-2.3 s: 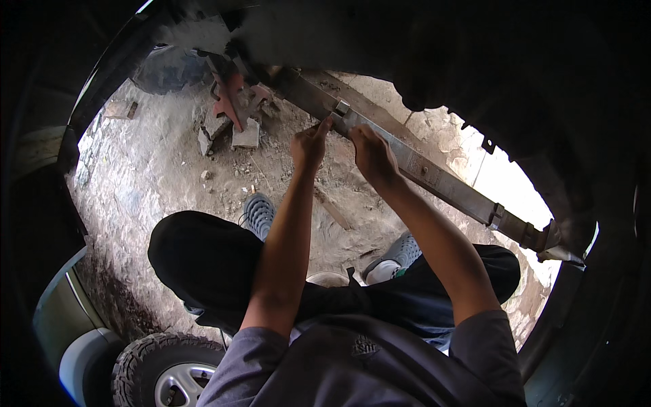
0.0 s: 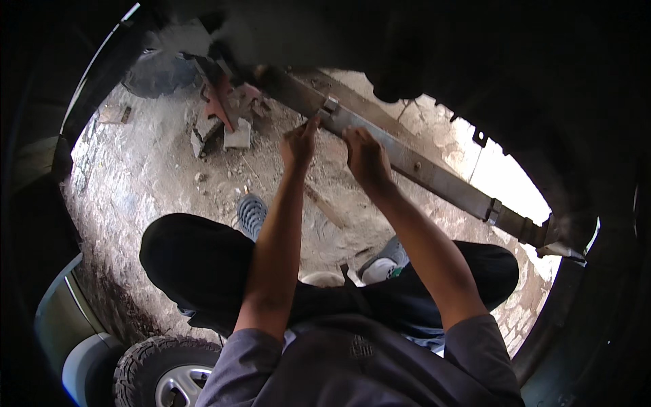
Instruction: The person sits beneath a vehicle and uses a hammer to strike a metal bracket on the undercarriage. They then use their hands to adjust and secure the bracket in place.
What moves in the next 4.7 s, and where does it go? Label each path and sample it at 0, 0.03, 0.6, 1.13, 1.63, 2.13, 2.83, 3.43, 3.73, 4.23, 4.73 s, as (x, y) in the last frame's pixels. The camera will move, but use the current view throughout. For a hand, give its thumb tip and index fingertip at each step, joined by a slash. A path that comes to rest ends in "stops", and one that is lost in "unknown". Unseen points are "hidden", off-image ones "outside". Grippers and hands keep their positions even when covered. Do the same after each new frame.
small brown piece of sandpaper: (346, 132) (345, 130) (346, 131) (347, 131) (349, 114) hidden hidden (361, 168) (337, 157) (344, 129) (341, 127)
left hand: (316, 120)/(314, 137) (315, 118)/(314, 135) (317, 116)/(317, 118) (324, 124)/(322, 132) (323, 125)/(342, 135) (317, 126)/(340, 136) (326, 129)/(346, 146) (357, 162)/(363, 166) (334, 140)/(341, 147) (346, 115)/(308, 123) (343, 111)/(311, 110)
right hand: (349, 141)/(347, 138) (349, 135)/(348, 132) (352, 120)/(350, 119) (352, 138)/(349, 133) (355, 127)/(353, 122) (351, 125)/(348, 120) (348, 103)/(348, 101) (364, 173)/(366, 170) (359, 175)/(362, 170) (350, 178)/(356, 169) (338, 182)/(345, 172)

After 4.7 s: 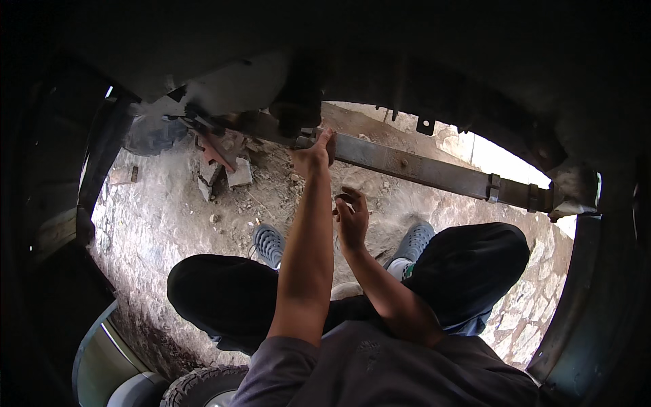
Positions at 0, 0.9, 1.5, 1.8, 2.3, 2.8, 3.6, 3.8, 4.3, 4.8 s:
left hand: (329, 132)/(302, 138) (328, 131)/(303, 138) (334, 137)/(299, 145) (328, 135)/(297, 142) (331, 136)/(287, 147) (330, 137)/(285, 149) (330, 139)/(288, 152) (326, 127)/(292, 135) (330, 136)/(309, 145) (331, 139)/(308, 155)

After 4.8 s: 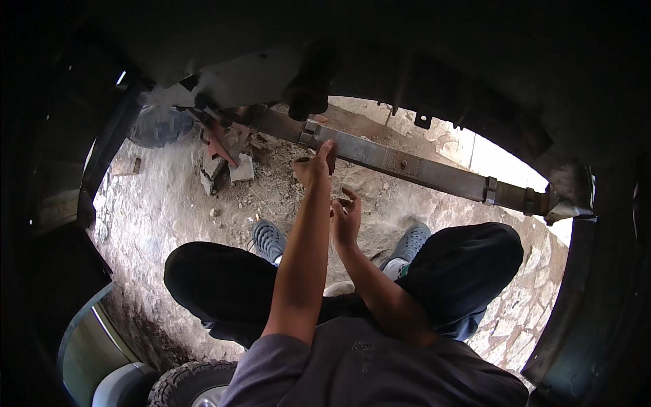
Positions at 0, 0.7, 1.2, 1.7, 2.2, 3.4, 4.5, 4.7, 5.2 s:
small brown piece of sandpaper: (332, 158) (325, 147) (328, 162) (323, 177) (333, 176) (326, 136) (368, 179) (360, 187) (354, 197)
left hand: (329, 139)/(306, 154) (321, 133)/(290, 152) (324, 140)/(297, 152) (319, 158)/(306, 166) (325, 169)/(328, 174) (304, 131)/(305, 148) (314, 153)/(304, 155) (351, 175)/(348, 172) (358, 189)/(351, 183)
right hand: (333, 201)/(341, 190) (334, 200)/(342, 189) (332, 198)/(340, 186) (339, 193)/(348, 181) (328, 182)/(334, 172) (331, 150)/(329, 140) (378, 180)/(363, 174) (370, 186)/(359, 179) (364, 190)/(357, 188)

